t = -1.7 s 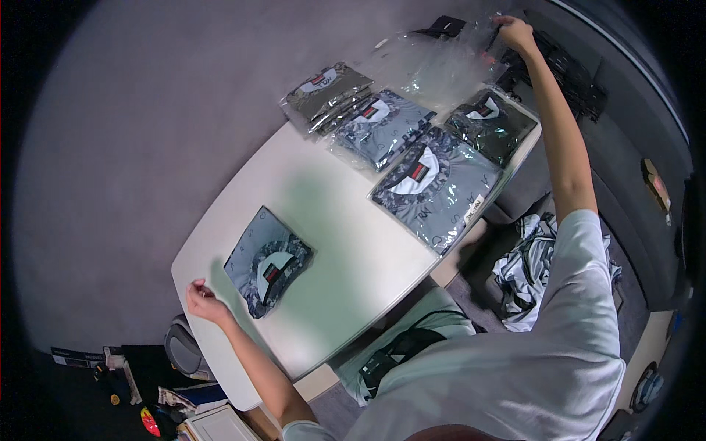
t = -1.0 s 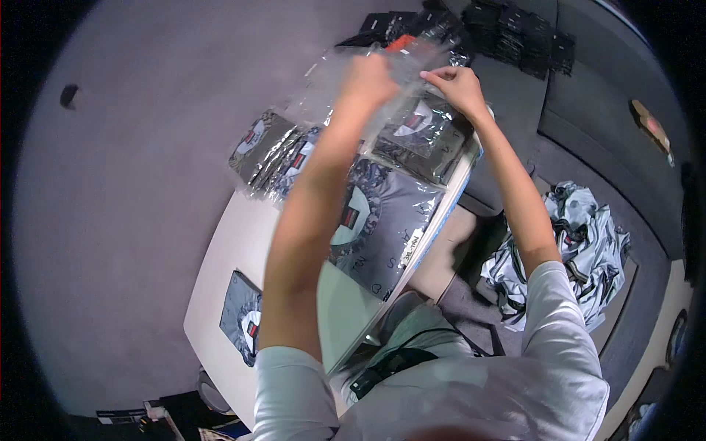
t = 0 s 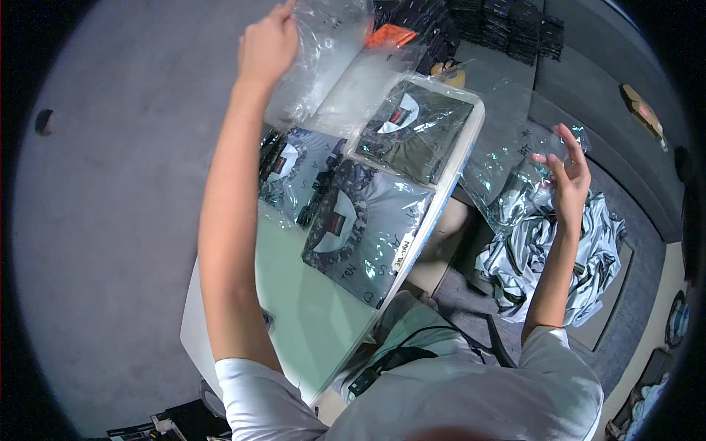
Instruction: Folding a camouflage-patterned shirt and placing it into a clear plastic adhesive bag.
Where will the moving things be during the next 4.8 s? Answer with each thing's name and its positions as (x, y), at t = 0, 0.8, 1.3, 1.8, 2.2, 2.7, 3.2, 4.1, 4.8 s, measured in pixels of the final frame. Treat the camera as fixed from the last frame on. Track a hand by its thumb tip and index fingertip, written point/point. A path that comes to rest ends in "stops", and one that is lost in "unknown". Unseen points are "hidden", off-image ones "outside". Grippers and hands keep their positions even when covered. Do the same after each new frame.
clear plastic adhesive bag: (516, 160) (526, 166) (552, 145) (202, 271) (234, 401) (242, 410) (253, 408) (252, 412) (258, 414)
clear plastic adhesive bag: (322, 50) (238, 35) (325, 85) hidden hidden hidden hidden hidden hidden
left hand: (287, 17)/(288, 10) (153, 37)/(159, 5) (346, 120)/(346, 99) (217, 327)/(227, 313) (213, 440)/(215, 402) (261, 439)/(256, 436) (292, 431)/(310, 433) (283, 411)/(267, 406) (305, 415)/(286, 410)
right hand: (552, 156)/(559, 128) (568, 164)/(579, 137) (606, 192)/(633, 163) (314, 329)/(264, 342) (294, 397)/(295, 400) (275, 383)/(272, 387) (259, 360)/(247, 356) (284, 397)/(265, 392) (305, 404)/(270, 392)

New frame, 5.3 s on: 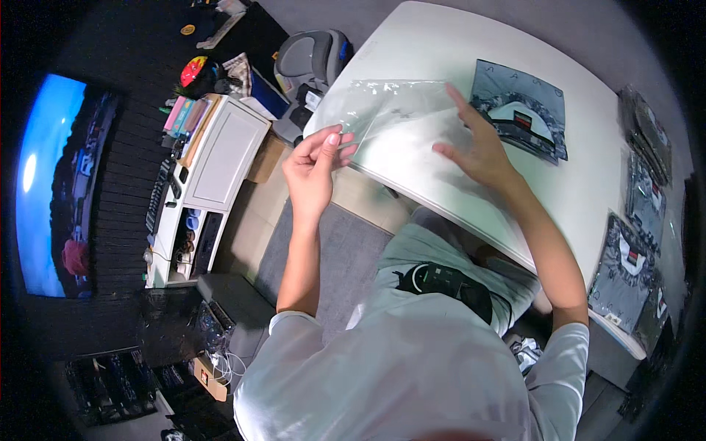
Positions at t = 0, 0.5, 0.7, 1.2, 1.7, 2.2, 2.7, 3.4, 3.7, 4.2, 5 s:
clear plastic adhesive bag: (386, 123) (400, 106) (408, 105) (402, 115) (400, 117) (391, 127) (382, 130) (382, 117) (375, 115) (370, 111) (385, 115)
left hand: (337, 139)/(341, 131) (393, 141)/(404, 137) (402, 137)/(414, 133) (434, 152)/(435, 150) (451, 165)/(447, 156) (420, 121)/(418, 117) (410, 93)/(424, 98) (417, 90)/(416, 82) (412, 78)/(411, 81) (426, 85)/(439, 78) (428, 57)/(440, 68)
right hand: (438, 153)/(445, 91) (431, 146)/(439, 135) (431, 143)/(442, 135) (432, 134)/(429, 119) (437, 130)/(439, 117) (432, 138)/(432, 122) (442, 123)/(439, 120) (450, 112)/(444, 112) (449, 111)/(447, 111) (443, 123)/(438, 114) (433, 127)/(425, 125)

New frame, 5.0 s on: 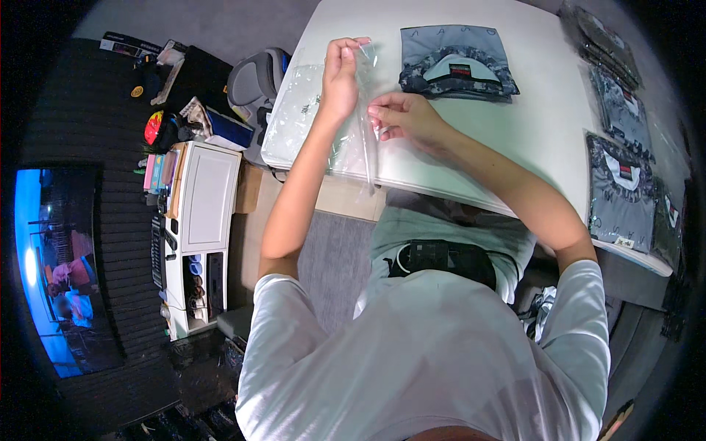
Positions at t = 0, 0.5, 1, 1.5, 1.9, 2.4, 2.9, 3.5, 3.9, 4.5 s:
clear plastic adhesive bag: (322, 114) (336, 108) (337, 101) (340, 95) (339, 100) (323, 107) (328, 91) (359, 52) (355, 51) (346, 61)
left hand: (343, 45)/(360, 50) (321, 73)/(301, 67) (320, 68)/(301, 63) (315, 65)/(296, 62) (310, 64)/(294, 62) (389, 90)/(376, 63) (361, 70)/(365, 51) (456, 93)/(446, 65) (447, 80)/(440, 76) (448, 96)/(442, 65)
right hand: (370, 108)/(364, 109) (378, 102)/(374, 109) (370, 117)/(372, 100) (375, 110)/(376, 110) (386, 97)/(387, 103) (378, 129)/(372, 104) (426, 84)/(409, 86) (485, 91)/(470, 95) (480, 86)/(467, 95) (474, 73)/(456, 74)

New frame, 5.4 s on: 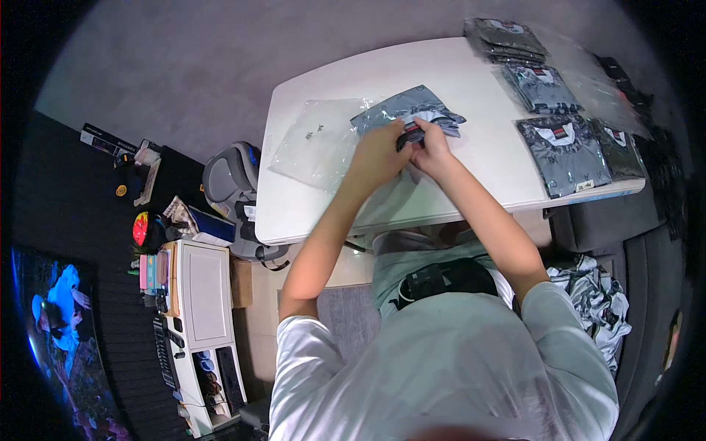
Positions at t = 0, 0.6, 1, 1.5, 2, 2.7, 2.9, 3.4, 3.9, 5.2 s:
folded gray camouflage shirt: (406, 116) (477, 155) (461, 148) (456, 157) (442, 168) (446, 169) (442, 167) (436, 162) (435, 142) (357, 136)
clear plastic adhesive bag: (322, 143) (330, 138) (330, 152) (347, 147) (351, 140) (357, 143) (360, 141) (368, 135) (385, 124) (379, 144)
left hand: (400, 146)/(397, 126) (360, 148)/(383, 112) (374, 161)/(395, 119) (383, 160)/(402, 106) (396, 163)/(416, 111) (408, 181)/(430, 131) (414, 180)/(438, 128) (412, 164)/(450, 110) (393, 169)/(417, 133) (445, 182)/(441, 149)
right hand: (415, 117)/(402, 123) (494, 163)/(476, 154) (492, 164)/(469, 152) (467, 177)/(454, 159) (457, 188)/(439, 168) (460, 178)/(443, 166) (451, 181)/(436, 162) (442, 175)/(428, 152) (447, 157)/(438, 145) (374, 126)/(368, 127)

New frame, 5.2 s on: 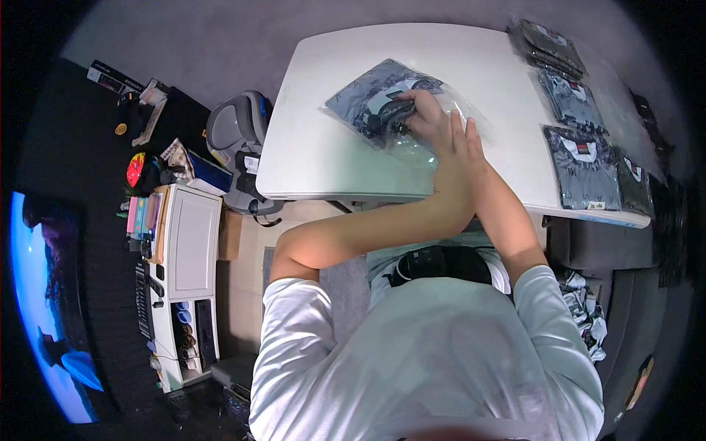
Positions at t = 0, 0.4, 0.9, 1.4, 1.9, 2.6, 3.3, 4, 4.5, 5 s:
clear plastic adhesive bag: (404, 114) (402, 121) (403, 122) (409, 123) (412, 129) (416, 128) (421, 130) (404, 131) (411, 136) (414, 134)
left hand: (466, 165)/(469, 132) (476, 173)/(476, 140) (476, 180)/(477, 148) (409, 160)/(430, 138) (351, 115)/(352, 101) (359, 114)/(361, 99) (380, 131)/(369, 99) (417, 134)/(399, 99) (394, 150)/(368, 132) (385, 159)/(373, 167)
right hand: (400, 96)/(393, 95) (406, 106)/(402, 112) (413, 108)/(414, 108) (430, 139)/(421, 115) (418, 140)/(393, 127) (411, 144)/(386, 130) (480, 173)/(479, 152) (392, 84)/(405, 71) (433, 103)/(446, 82) (442, 90)/(450, 104)

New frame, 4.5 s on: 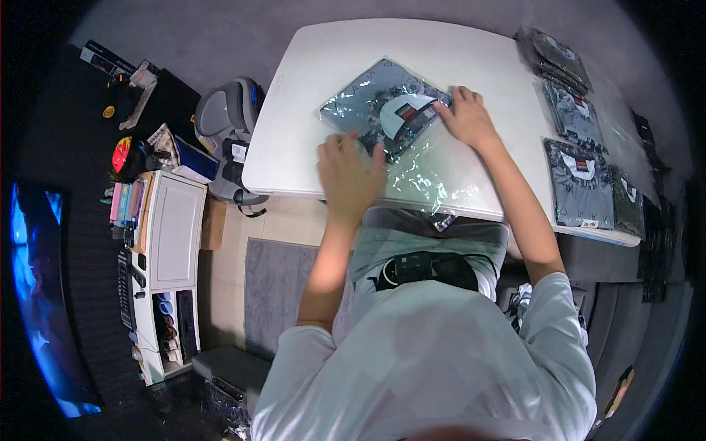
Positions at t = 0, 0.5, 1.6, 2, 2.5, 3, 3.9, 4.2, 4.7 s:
folded gray camouflage shirt: (385, 109) (389, 111) (445, 183) (430, 149) (431, 154) stops
clear plastic adhesive bag: (408, 138) (411, 136) (442, 162) (428, 143) (428, 151) (427, 155) (432, 154) (425, 156) (425, 162)
left hand: (390, 152)/(364, 131) (379, 161)/(366, 167) (342, 117)/(342, 93) (372, 99)/(370, 96) (377, 147)/(371, 131) (383, 171)/(373, 154) (429, 108)/(416, 79) (409, 113)/(405, 100) (424, 122)/(413, 103)
right hand: (434, 105)/(448, 84) (444, 92)/(450, 107) (518, 95)/(523, 66) (476, 108)/(482, 96) (479, 144)/(478, 126) (478, 164)/(481, 144) (402, 144)/(407, 111) (414, 149)/(421, 106) (440, 117)/(447, 96)

